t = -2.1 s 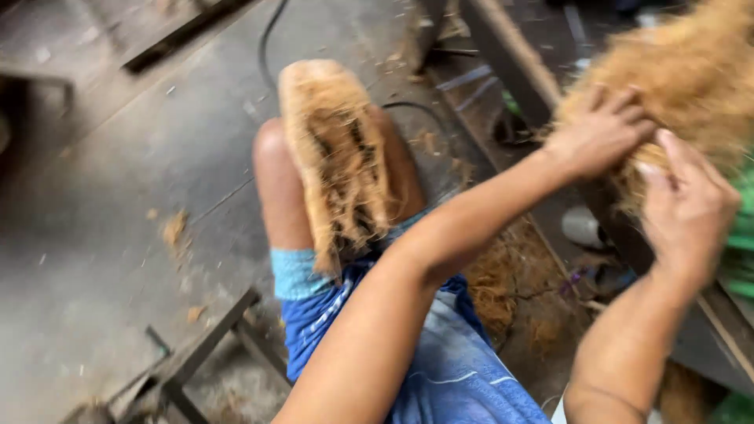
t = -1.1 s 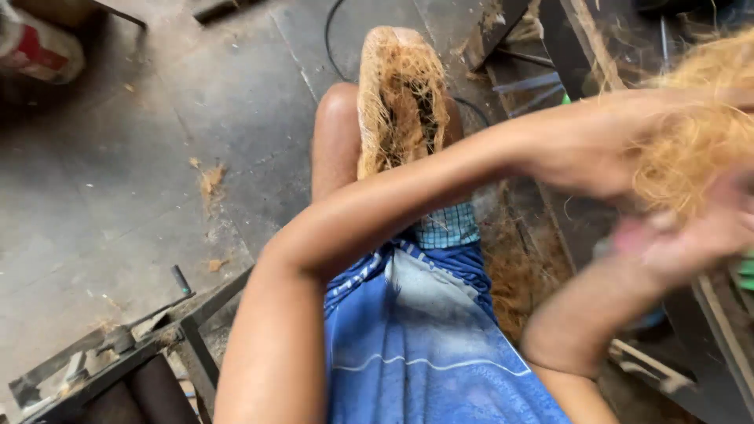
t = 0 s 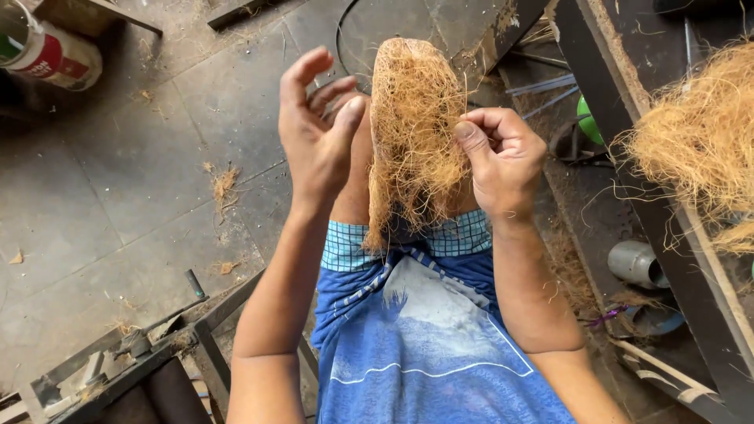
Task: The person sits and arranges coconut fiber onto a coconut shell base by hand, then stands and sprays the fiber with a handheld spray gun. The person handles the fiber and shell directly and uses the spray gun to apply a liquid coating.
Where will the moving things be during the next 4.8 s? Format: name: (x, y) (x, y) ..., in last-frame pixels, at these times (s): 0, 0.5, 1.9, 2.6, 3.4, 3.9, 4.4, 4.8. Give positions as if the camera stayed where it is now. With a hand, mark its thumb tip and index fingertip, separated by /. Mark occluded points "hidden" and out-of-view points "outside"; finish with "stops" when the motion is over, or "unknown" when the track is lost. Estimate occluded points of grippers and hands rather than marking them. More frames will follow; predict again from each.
fiber-covered shoe-shaped base: (412, 141) (412, 141) (429, 157) (426, 136) (408, 133) (425, 141) (415, 131) (415, 131)
tuft of coconut fiber: (424, 139) (412, 141) (442, 158) (427, 123) (407, 126) (434, 133) (425, 122) (425, 122)
left hand: (361, 98)/(322, 53) (376, 134)/(342, 96) (465, 104)/(478, 77) (424, 145)/(414, 133) (404, 175)/(405, 153) (419, 90)/(422, 80) (366, 87)/(360, 30) (338, 106)/(328, 51)
right hand: (458, 123)/(462, 121) (448, 125)/(465, 121) (488, 113)/(464, 79) (436, 189)/(442, 116) (419, 137)/(428, 86) (483, 119)/(481, 74) (533, 111)/(509, 53) (692, 149)/(696, 140)

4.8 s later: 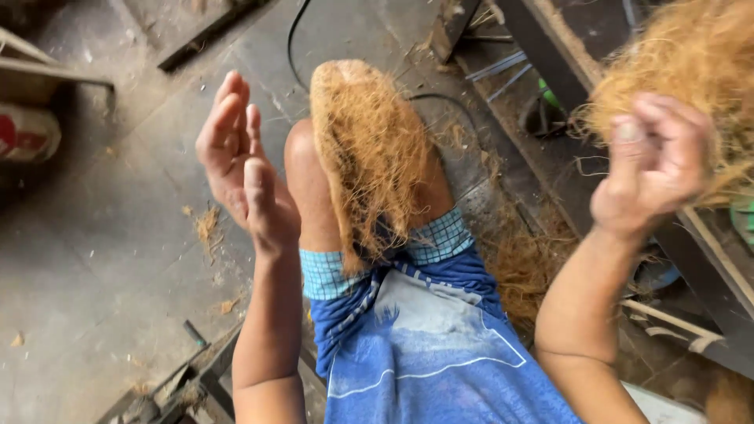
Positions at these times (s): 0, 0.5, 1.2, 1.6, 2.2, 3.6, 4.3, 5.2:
fiber-covered shoe-shaped base: (368, 159) (368, 159) (368, 159) (368, 159) (368, 159) (361, 142) (379, 158) (351, 127)
tuft of coconut fiber: hidden hidden hidden hidden (395, 208) (381, 157) (395, 173) hidden
left hand: (256, 163)/(236, 106) (606, 114)/(737, 56) (683, 96)/(665, 95) (669, 101)/(699, 81) (378, 228)/(367, 212) (393, 183)/(384, 159) (336, 178)/(328, 144) (327, 131)/(334, 118)
right hand: (633, 120)/(637, 108) (639, 163)/(702, 89) unknown

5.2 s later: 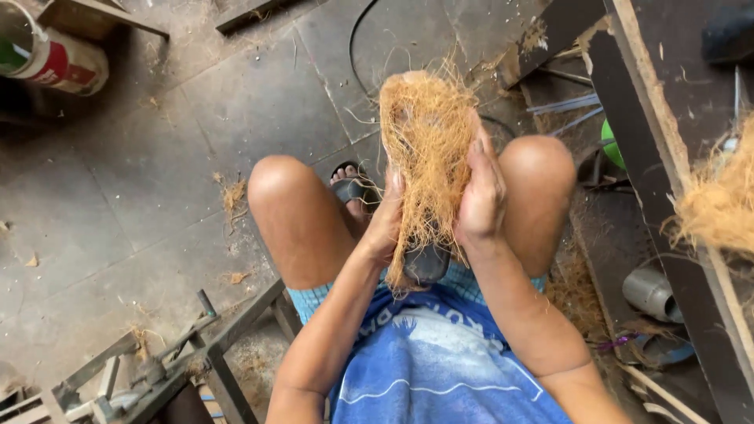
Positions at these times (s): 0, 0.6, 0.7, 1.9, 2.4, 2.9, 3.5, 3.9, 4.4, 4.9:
fiber-covered shoe-shaped base: (426, 167) outside outside hidden hidden hidden hidden hidden hidden hidden
left hand: (406, 170)/(406, 149) outside outside unknown
right hand: (473, 140)/(469, 106) outside outside unknown

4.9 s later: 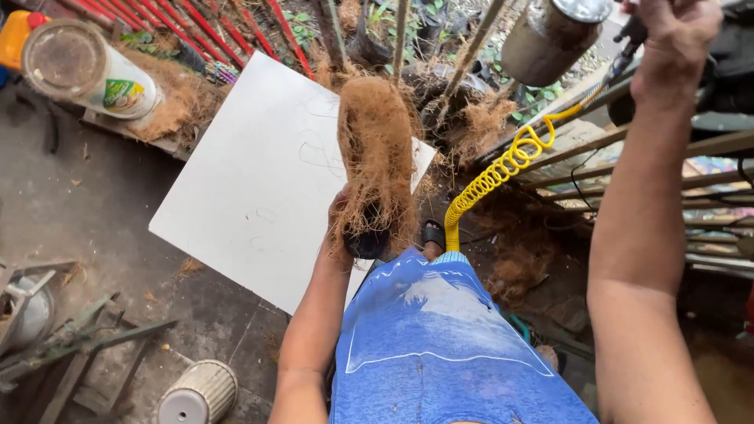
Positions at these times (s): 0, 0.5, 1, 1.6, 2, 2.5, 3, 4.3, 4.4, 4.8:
fiber-covered shoe-shaped base: (376, 167) (346, 154) (330, 125) (332, 107) (321, 111) (321, 107) (332, 123) (353, 152) stops
metal spray gun with yellow hose: (565, 50) (595, 27) (546, 129) (460, 190) (463, 189) (447, 194) (462, 178) (462, 165) (462, 165) (458, 171)
left hand: (341, 199)/(357, 188) (322, 193)/(337, 184) (310, 160)/(327, 156) (324, 174)/(311, 133) (302, 131)/(324, 122) (302, 132)/(319, 110) (323, 151)/(326, 105) (335, 182)/(344, 132) (328, 187)/(336, 137) (335, 188)/(334, 142)

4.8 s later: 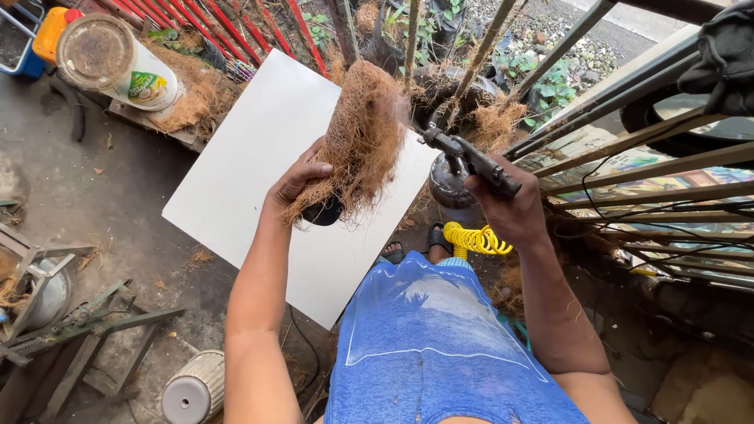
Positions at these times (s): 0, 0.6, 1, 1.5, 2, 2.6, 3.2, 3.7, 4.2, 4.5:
fiber-covered shoe-shaped base: (357, 141) (350, 124) (366, 119) (373, 113) (377, 89) (378, 86) (377, 90) (367, 99) (362, 119) (370, 134)
metal spray gun with yellow hose: (462, 167) (455, 184) (464, 180) (466, 186) (463, 167) (462, 166) (461, 169) (470, 181) (506, 182) (534, 165)
left hand: (338, 176)/(340, 134) (329, 146)/(345, 132) (350, 136)/(371, 130) (369, 133)/(347, 109) (390, 121)/(335, 92) (392, 122)/(337, 92) (392, 128)/(338, 96) (378, 133)/(335, 104) (355, 143)/(371, 130) (354, 160)/(375, 149)
right hand: (460, 178)/(466, 172) (446, 190)/(450, 176) (456, 186)/(462, 176) (449, 195)/(458, 181) (455, 174)/(461, 162) (456, 172)/(465, 162) (458, 175)/(465, 166) (470, 185)/(475, 175) (518, 178)/(509, 182) (569, 157)/(552, 163)

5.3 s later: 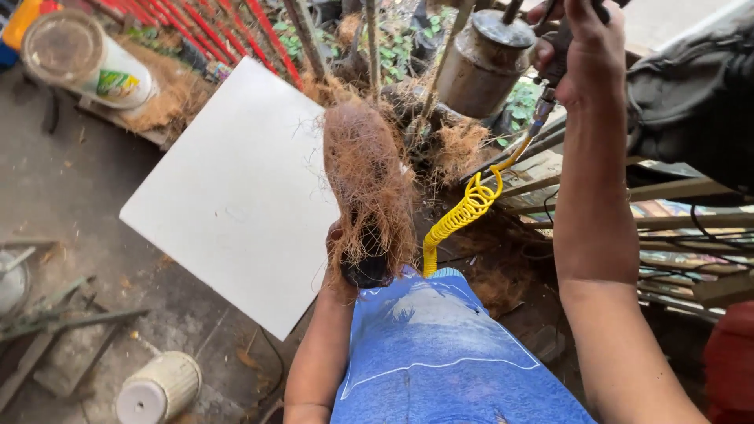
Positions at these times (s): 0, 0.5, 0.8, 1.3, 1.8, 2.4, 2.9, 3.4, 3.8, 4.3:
fiber-covered shoe-shaped base: (366, 191) (395, 185) (417, 181) (478, 153) (405, 149) (337, 160) (295, 138) (301, 129) (287, 133) (255, 155)
metal spray gun with yellow hose: (504, 57) (529, 59) (547, 60) (547, 60) (541, 66) (518, 76) (524, 66) (410, 160) (319, 215) (281, 230)
left hand: (328, 202)/(343, 184) (342, 215)/(350, 193) (403, 197)/(413, 173) (470, 193)/(464, 150) (399, 188)/(370, 154) (332, 204)/(311, 173) (295, 177)/(268, 148) (305, 163)/(267, 134) (292, 172)/(249, 138) (266, 196)/(219, 154)
right hand: outside/(567, 0) (566, 72)/(581, 63) (657, 183)/(622, 181) (721, 193)/(689, 195) (575, 62)/(605, 44) (592, 51)/(579, 39) (606, 78)/(597, 93) (445, 160)/(447, 154) (343, 230)/(347, 205) (314, 235)/(324, 204)

